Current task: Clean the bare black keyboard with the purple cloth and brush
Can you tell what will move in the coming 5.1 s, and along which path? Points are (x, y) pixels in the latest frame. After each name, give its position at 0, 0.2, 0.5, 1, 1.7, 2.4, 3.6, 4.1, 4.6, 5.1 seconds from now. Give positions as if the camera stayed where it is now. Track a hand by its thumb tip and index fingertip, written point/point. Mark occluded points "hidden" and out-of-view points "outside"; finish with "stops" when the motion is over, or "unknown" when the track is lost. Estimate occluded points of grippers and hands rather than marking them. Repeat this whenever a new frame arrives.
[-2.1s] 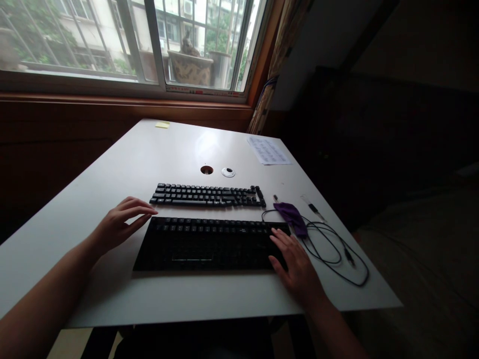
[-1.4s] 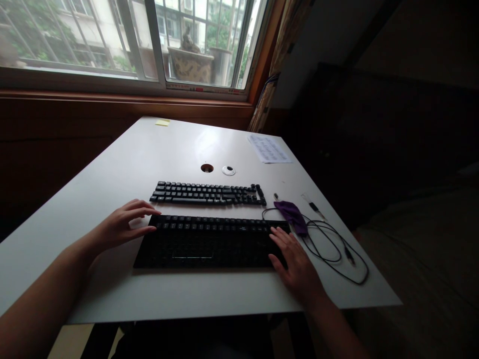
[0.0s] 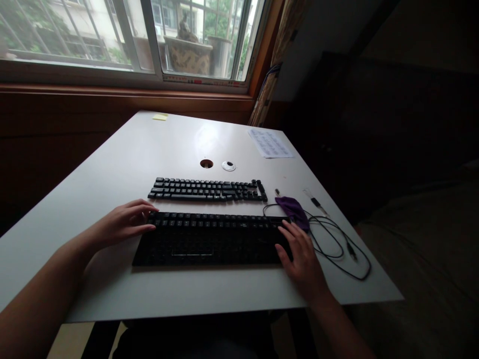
bare black keyboard: (216, 239) (216, 240) (221, 232) (220, 233) (218, 242) stops
black keycap: (254, 182) (254, 182) (254, 182) (254, 182) (254, 182) (254, 182) (254, 182) (252, 177) (283, 213) (288, 222)
left hand: (152, 226)/(159, 213) (153, 227)/(158, 212) (149, 220)/(151, 197) (147, 221)/(147, 200) (153, 227)/(160, 214) stops
right hand: (278, 247)/(278, 228) (279, 244)/(282, 224) (298, 245)/(300, 228) (307, 244)/(307, 228) (290, 240)/(286, 226) (290, 232)/(287, 220) (259, 176)/(253, 175) (253, 177)/(251, 177) (285, 213)/(280, 214) (292, 225)/(287, 227)

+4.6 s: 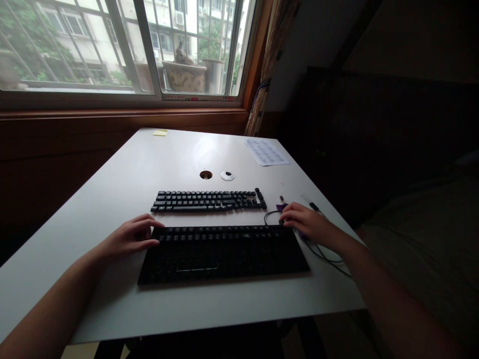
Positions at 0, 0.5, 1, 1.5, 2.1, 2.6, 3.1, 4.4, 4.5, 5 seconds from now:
black keycap: (281, 221) (288, 230) stops
right hand: (284, 221)/(280, 222) (292, 233)/(288, 234) (293, 233)/(288, 234) (293, 235)/(286, 236) (291, 231)/(288, 221) (289, 232)/(287, 221) (292, 233)/(286, 224) (292, 233)/(291, 221) (293, 233)/(291, 221) (289, 236)/(290, 223)

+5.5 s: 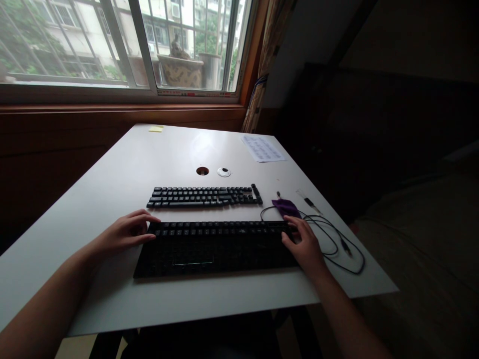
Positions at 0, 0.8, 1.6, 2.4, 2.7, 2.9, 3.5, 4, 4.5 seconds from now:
purple cloth: (286, 207) (280, 207) (293, 231) (287, 226) (285, 225) (285, 224) (289, 227) (288, 225) (284, 223)
right hand: (285, 232)/(285, 218) (282, 209)/(282, 209) (298, 234)/(300, 239) (284, 231)/(283, 228) (284, 231)/(282, 231) (284, 231)/(283, 233) (292, 230)/(290, 230) (285, 232)/(283, 228) (283, 231)/(286, 231)

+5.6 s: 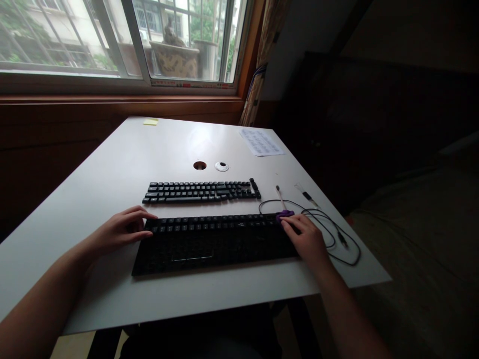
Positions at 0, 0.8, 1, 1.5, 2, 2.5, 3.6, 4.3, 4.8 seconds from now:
purple cloth: (286, 216) (284, 215) (285, 213) (289, 214) (298, 220) (301, 221) hidden (299, 209) (299, 209)
black keycap: (251, 179) (251, 179) (251, 179) (251, 179) (251, 179) (251, 179) (252, 179) (257, 178) (280, 199)
right hand: (284, 223)/(280, 221) (281, 221)/(284, 224) (283, 220)/(286, 224) (286, 222)/(283, 221) (297, 214)/(297, 214) (301, 212)/(300, 214) (252, 179)/(254, 178) (255, 177)/(256, 176) (277, 198)/(277, 197)

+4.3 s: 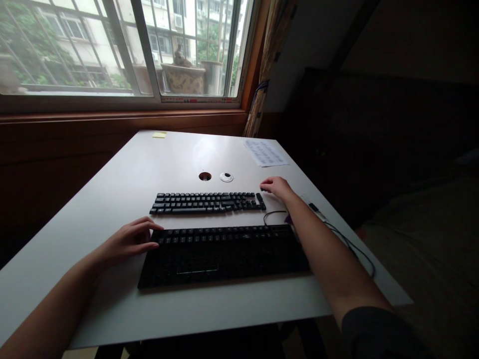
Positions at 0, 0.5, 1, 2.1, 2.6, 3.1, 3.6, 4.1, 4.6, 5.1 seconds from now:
black keycap: (262, 188) (285, 211) (294, 229) stops
right hand: (259, 187)/(261, 187) (283, 209)/(282, 209) (293, 230)/(294, 232) (292, 229)/(293, 231) (297, 234)/(293, 233) (296, 239)/(291, 233) (298, 236)/(292, 231) (296, 236)/(289, 232) (298, 229)/(292, 222) (291, 231)/(287, 222)

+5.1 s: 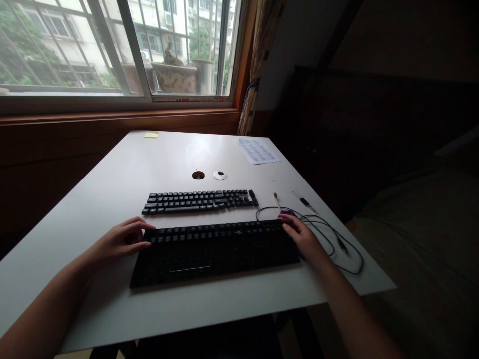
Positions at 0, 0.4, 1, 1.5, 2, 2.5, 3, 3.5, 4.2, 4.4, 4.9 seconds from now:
black keycap: (153, 194) (153, 194) (153, 194) (153, 194) (153, 194) (153, 194) (153, 194) (152, 196) (135, 201) stops
left hand: (148, 243)/(155, 231) (148, 243)/(155, 231) (148, 242)/(155, 231) (149, 242)/(155, 232) (150, 242)/(155, 231) (147, 233)/(154, 224) (146, 199)/(153, 194) (147, 201)/(154, 196) (133, 205)/(138, 203) (136, 206)/(137, 202) (138, 201)/(138, 199)

